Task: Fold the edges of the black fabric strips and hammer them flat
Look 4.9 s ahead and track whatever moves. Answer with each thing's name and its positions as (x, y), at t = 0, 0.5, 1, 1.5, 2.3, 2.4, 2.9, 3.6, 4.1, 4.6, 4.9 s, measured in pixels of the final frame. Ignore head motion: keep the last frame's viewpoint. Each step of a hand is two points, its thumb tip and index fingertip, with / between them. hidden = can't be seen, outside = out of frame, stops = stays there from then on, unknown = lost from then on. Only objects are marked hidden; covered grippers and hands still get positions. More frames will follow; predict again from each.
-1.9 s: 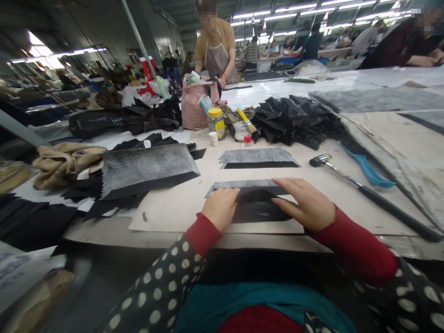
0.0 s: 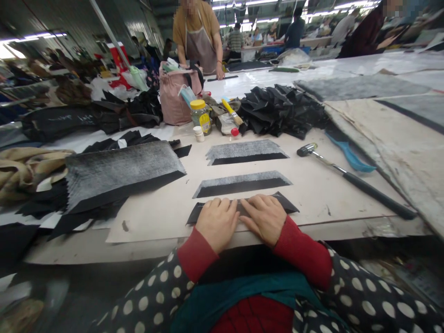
mallet with black handle: (345, 175) (345, 175) (345, 175) (345, 175) (345, 175) (345, 175) (345, 175) (345, 175) (345, 175) (345, 171) (328, 217)
left hand: (238, 213)/(238, 203) (236, 214)/(240, 202) (231, 229)/(233, 208) (216, 237)/(219, 215) (239, 219)/(240, 204) (238, 218)/(240, 203) (235, 212)/(238, 206) (210, 213)/(209, 214) (247, 212)/(251, 203) stops
right hand: (240, 217)/(241, 201) (243, 218)/(241, 202) (245, 226)/(244, 204) (267, 233)/(263, 208) (247, 218)/(243, 202) (245, 216)/(241, 201) (244, 210)/(241, 203) (259, 206)/(258, 206) (297, 193)/(287, 181) (351, 183)/(351, 177) (341, 231)/(328, 212)

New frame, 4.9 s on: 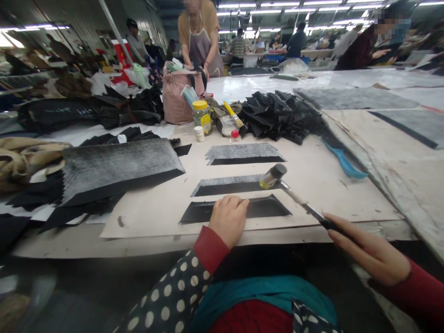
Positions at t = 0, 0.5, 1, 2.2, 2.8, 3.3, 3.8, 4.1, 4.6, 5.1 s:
black folded fabric strip: (244, 208) (242, 209) (242, 210) (234, 211) (232, 211) (236, 212) (248, 212) (231, 212) stops
mallet with black handle: (322, 220) (313, 217) (298, 227) (262, 212) (251, 212) (310, 231) (344, 229) (347, 250) (340, 250) (342, 239)
left hand: (245, 210)/(250, 202) (246, 211)/(249, 203) (245, 213)/(247, 208) (236, 232)/(239, 221) (235, 232)/(237, 221) (236, 230)/(239, 221) (254, 217)/(257, 211) (269, 199)/(272, 198) (266, 200)/(275, 201) (272, 210)/(275, 205)
right hand: (334, 233)/(323, 214) (329, 240)/(314, 213) (318, 243)/(305, 216) (273, 234)/(258, 211) (266, 232)/(250, 210) (326, 250)/(312, 222) (361, 251)/(346, 225) (377, 284)/(356, 251) (371, 284)/(353, 253) (373, 273)/(353, 242)

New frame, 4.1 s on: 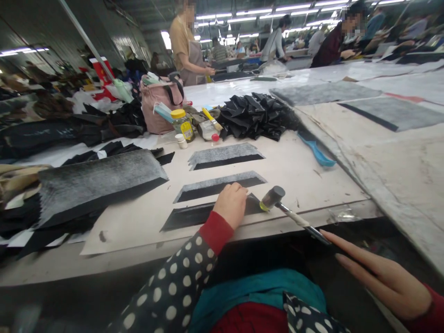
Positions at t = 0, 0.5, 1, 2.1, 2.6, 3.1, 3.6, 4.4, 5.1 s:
black folded fabric strip: (210, 214) (211, 213) (213, 213) (210, 215) (210, 215) (207, 218) (211, 218) (235, 224) (232, 229)
mallet with black handle: (316, 234) (311, 234) (311, 223) (296, 216) (320, 196) (326, 174) (312, 172) stops
left hand: (245, 196)/(248, 194) (244, 197)/(252, 197) (249, 206)/(252, 201) (245, 209)/(250, 206) (243, 209)/(247, 209) (242, 208)/(242, 204) (237, 219)/(234, 204) (209, 241)/(211, 223) (190, 247)/(203, 236)
right hand: (341, 261)/(324, 234) (338, 262)/(321, 236) (338, 252)/(321, 225) (320, 230)/(301, 208) (324, 225)/(310, 198) (330, 185)/(324, 170) (270, 207)/(262, 193) (269, 222)/(260, 206) (263, 234)/(247, 224)

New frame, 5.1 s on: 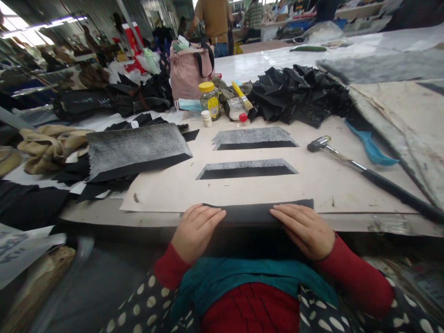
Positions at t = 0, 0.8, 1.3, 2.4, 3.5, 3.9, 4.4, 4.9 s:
black folded fabric strip: (255, 214) (315, 144) (327, 27) hidden hidden hidden hidden hidden
stack of grey and black fabric strips: (137, 151) (137, 151) (137, 151) (137, 151) (137, 151) (135, 148) (136, 145) (118, 132)
left hand: (212, 222)/(225, 215) (349, 204)/(365, 198) (294, 212)/(299, 206) (289, 190)/(296, 191) (176, 161)/(180, 160) (172, 160)/(178, 157) (159, 153)/(163, 152) (114, 121)/(119, 121)
right hand: (287, 225)/(271, 213) (378, 155)/(360, 150) (348, 35)/(345, 36) (292, 137)/(288, 138) (285, 149)/(282, 149) stops

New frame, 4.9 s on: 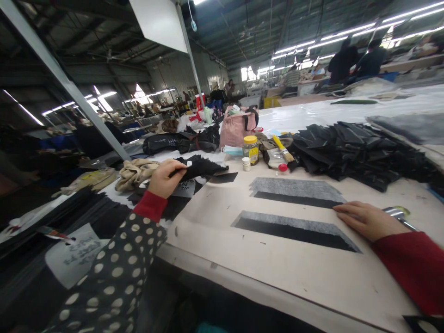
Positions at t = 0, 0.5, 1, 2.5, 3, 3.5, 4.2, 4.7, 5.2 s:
stack of grey and black fabric strips: (182, 173) (196, 190) stops
black fabric strip with grey edge: hidden hidden hidden (188, 205) (171, 223) (131, 266) (291, 241) (295, 284) (301, 226)
left hand: (186, 171)/(188, 170) (225, 214)/(226, 211) (224, 213)/(226, 212) (210, 201)/(212, 203) unknown
right hand: (338, 215)/(333, 211) (340, 214)/(334, 209) (295, 214)/(287, 213) (223, 216)/(226, 216) (215, 218)/(221, 216) (216, 235)/(204, 238) (348, 264)/(340, 255) (361, 322)/(341, 298) (358, 237)/(355, 224)

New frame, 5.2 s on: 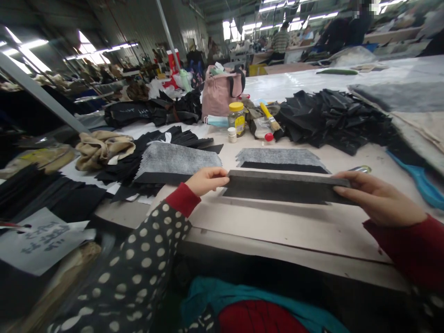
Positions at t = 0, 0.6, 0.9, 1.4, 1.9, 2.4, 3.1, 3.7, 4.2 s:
black fabric strip with grey edge: (286, 187) (274, 190) (274, 190) (269, 190) stops
left hand: (229, 181)/(228, 182) (225, 188)/(221, 191) (225, 189)/(222, 191) (225, 190)/(222, 192) (226, 189)/(228, 189) (225, 189)/(230, 192) (233, 191)/(230, 193) (246, 190)/(251, 187) (252, 206)/(249, 187)
right hand: (334, 190)/(331, 181) (310, 189)/(309, 176) (309, 191)/(308, 178) (308, 191)/(306, 179) (310, 192)/(304, 181) (310, 193)/(303, 183) (317, 195)/(309, 190) (299, 197)/(292, 188) (284, 210)/(287, 190)

